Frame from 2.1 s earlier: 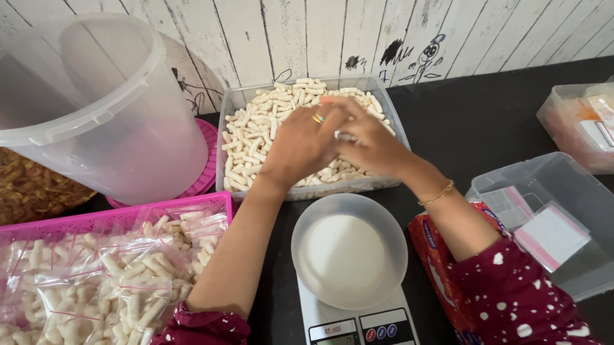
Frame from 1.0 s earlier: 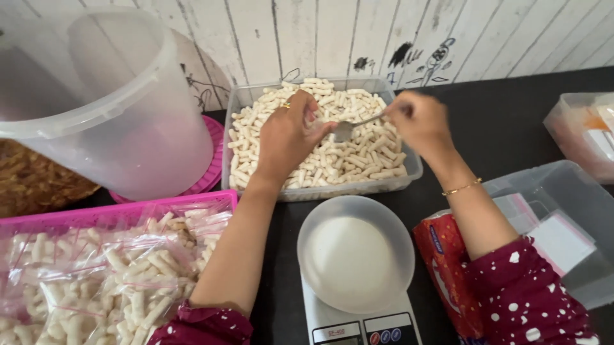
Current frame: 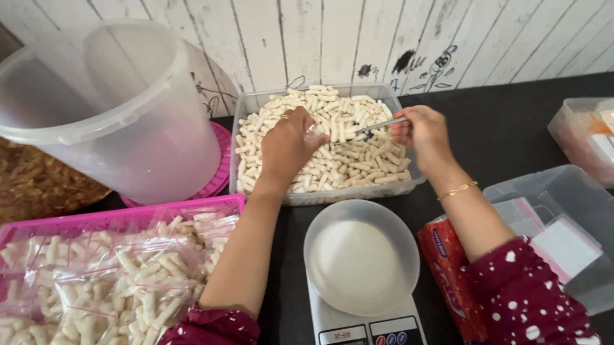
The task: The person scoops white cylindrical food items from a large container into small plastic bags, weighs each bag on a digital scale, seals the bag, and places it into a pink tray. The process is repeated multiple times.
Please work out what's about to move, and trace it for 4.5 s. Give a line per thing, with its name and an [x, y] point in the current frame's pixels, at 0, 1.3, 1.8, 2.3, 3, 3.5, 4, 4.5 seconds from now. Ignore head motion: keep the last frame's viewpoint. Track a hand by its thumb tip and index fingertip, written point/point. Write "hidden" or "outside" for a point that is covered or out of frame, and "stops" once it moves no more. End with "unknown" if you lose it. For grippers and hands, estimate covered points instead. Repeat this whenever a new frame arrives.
metal spoon: [370, 127] [399, 87] [376, 133] [377, 114] [354, 108] [372, 131] [372, 119] [352, 114]
small clear zip bag: [314, 134] [315, 131] [310, 129] [311, 133] [318, 131] [314, 128] [303, 125] [321, 132]
left hand: [328, 143]/[307, 129] [340, 134]/[323, 126] [335, 133]/[315, 122] [309, 132]/[309, 128] [337, 134]/[327, 117] [334, 127]/[320, 116] [310, 124]/[302, 115] [340, 133]/[326, 119]
right hand: [408, 112]/[397, 116] [448, 59]/[435, 69] [395, 119]/[387, 123] [421, 93]/[413, 99] [402, 90]/[386, 96] [397, 114]/[388, 121] [415, 105]/[406, 106] [385, 98]/[374, 105]

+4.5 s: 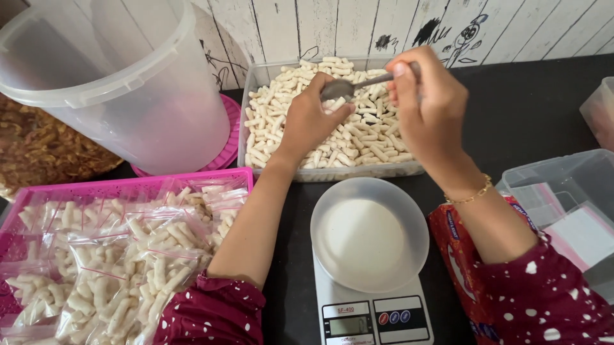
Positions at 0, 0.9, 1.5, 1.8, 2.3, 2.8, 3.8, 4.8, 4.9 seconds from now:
metal spoon: [366, 82] [401, 65] [383, 104] [395, 93] [382, 97] [372, 80] [385, 72] [385, 82] [388, 79]
small clear zip bag: [333, 105] [324, 97] [317, 97] [318, 96] [317, 97] [327, 101] [327, 100] [335, 104] [332, 101]
left hand: [353, 107]/[339, 92] [345, 101]/[337, 83] [337, 96]/[323, 78] [337, 96]/[323, 78] [333, 99]/[320, 76] [347, 103]/[331, 77] [354, 102]/[336, 71] [358, 111]/[344, 76] [358, 106]/[341, 74]
right hand: [404, 65]/[391, 74] [463, 35]/[447, 46] [425, 92]/[415, 92] [438, 76]/[424, 79] [425, 87]/[414, 89] [418, 61]/[406, 68] [442, 51]/[425, 61] [438, 60]/[425, 71] [440, 66]/[430, 68]

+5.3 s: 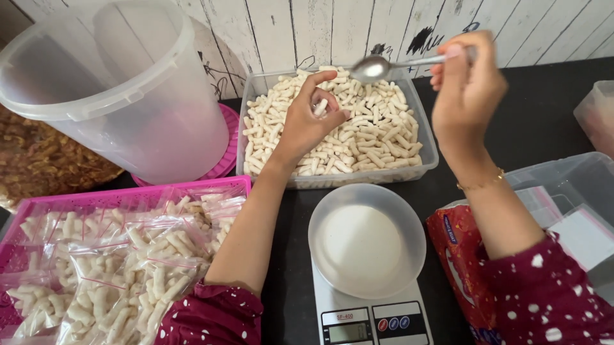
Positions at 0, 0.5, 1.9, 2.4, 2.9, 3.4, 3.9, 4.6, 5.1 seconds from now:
metal spoon: [407, 63] [366, 92] [387, 180] [391, 148] [364, 163] stops
small clear zip bag: [323, 107] [324, 115] [161, 327] [277, 254] [328, 253] [339, 250] [339, 250] [319, 215] [328, 139]
left hand: [349, 114]/[338, 76] [345, 122]/[344, 81] [136, 315]/[102, 245] [278, 241]/[265, 185] [325, 243]/[310, 175] [263, 224]/[246, 179] [263, 225]/[249, 183] [345, 256]/[315, 192] [346, 145]/[337, 122]
right hand: [459, 47]/[445, 53] [409, 71]/[394, 79] [440, 194]/[427, 192] [411, 159]/[408, 152] [348, 235]/[344, 220] [370, 218]/[374, 217] [378, 226]/[370, 223] [338, 206]/[336, 202] [334, 136]/[342, 129]

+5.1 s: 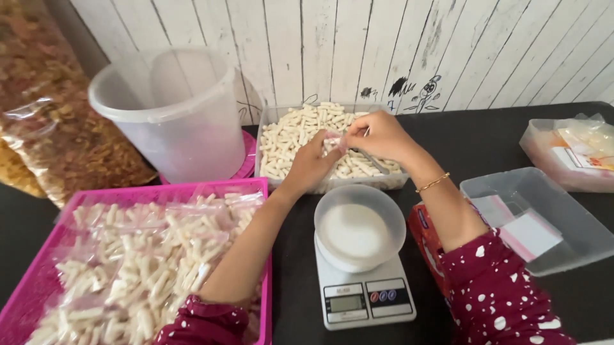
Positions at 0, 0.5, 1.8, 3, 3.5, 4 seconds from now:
small clear zip bag: [335, 149] [330, 160] [358, 236] [348, 239] [338, 220] [332, 225]
left hand: [349, 152]/[341, 138] [324, 143]/[330, 144] [325, 193]/[323, 179] [334, 210]/[330, 202] stops
right hand: [340, 145]/[345, 142] [345, 135]/[342, 134] [380, 216]/[379, 214] [348, 220]/[357, 221] [354, 211]/[355, 204] [341, 207]/[342, 206]

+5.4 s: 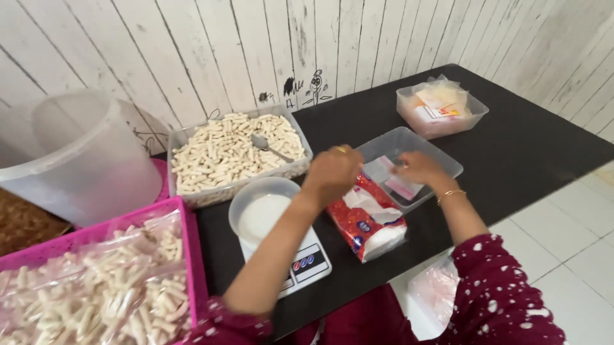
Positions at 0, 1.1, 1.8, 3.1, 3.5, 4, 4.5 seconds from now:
small clear zip bag: hidden [371, 147] [337, 134] [253, 131] [253, 138] [256, 133] [249, 133]
left hand: [360, 164]/[353, 166] [373, 146]/[375, 142] [335, 131]/[335, 126] [250, 130]/[249, 120] [265, 139]/[251, 122] [260, 135]/[250, 121] [261, 139]/[254, 130]
right hand: [390, 170]/[396, 162] [399, 137]/[415, 115] [339, 137]/[341, 132] [256, 136]/[253, 132] [257, 129]/[247, 136] [252, 139]/[250, 133] [251, 140]/[256, 138]

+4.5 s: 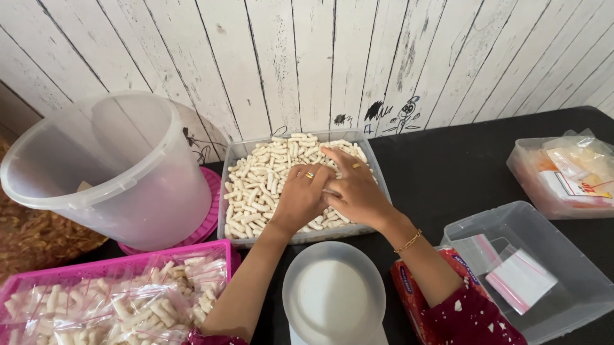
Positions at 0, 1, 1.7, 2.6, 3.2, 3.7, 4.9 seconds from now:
metal spoon: hidden [340, 179] [348, 176] [343, 158] [339, 157] [345, 182] [320, 174]
small clear zip bag: [322, 183] [305, 179] [303, 179] [310, 179] [307, 181] [288, 170] [305, 180]
left hand: [334, 190]/[328, 179] [327, 179]/[308, 174] [320, 186]/[303, 179] [328, 188]/[309, 174] [332, 180]/[310, 169] [310, 171]/[291, 167] [332, 182]/[313, 174]
right hand: [324, 196]/[331, 193] [359, 187]/[364, 193] [363, 163]/[359, 169] [362, 146]/[356, 153] [363, 145]/[355, 152] [356, 170]/[353, 173] [326, 169]/[325, 173]

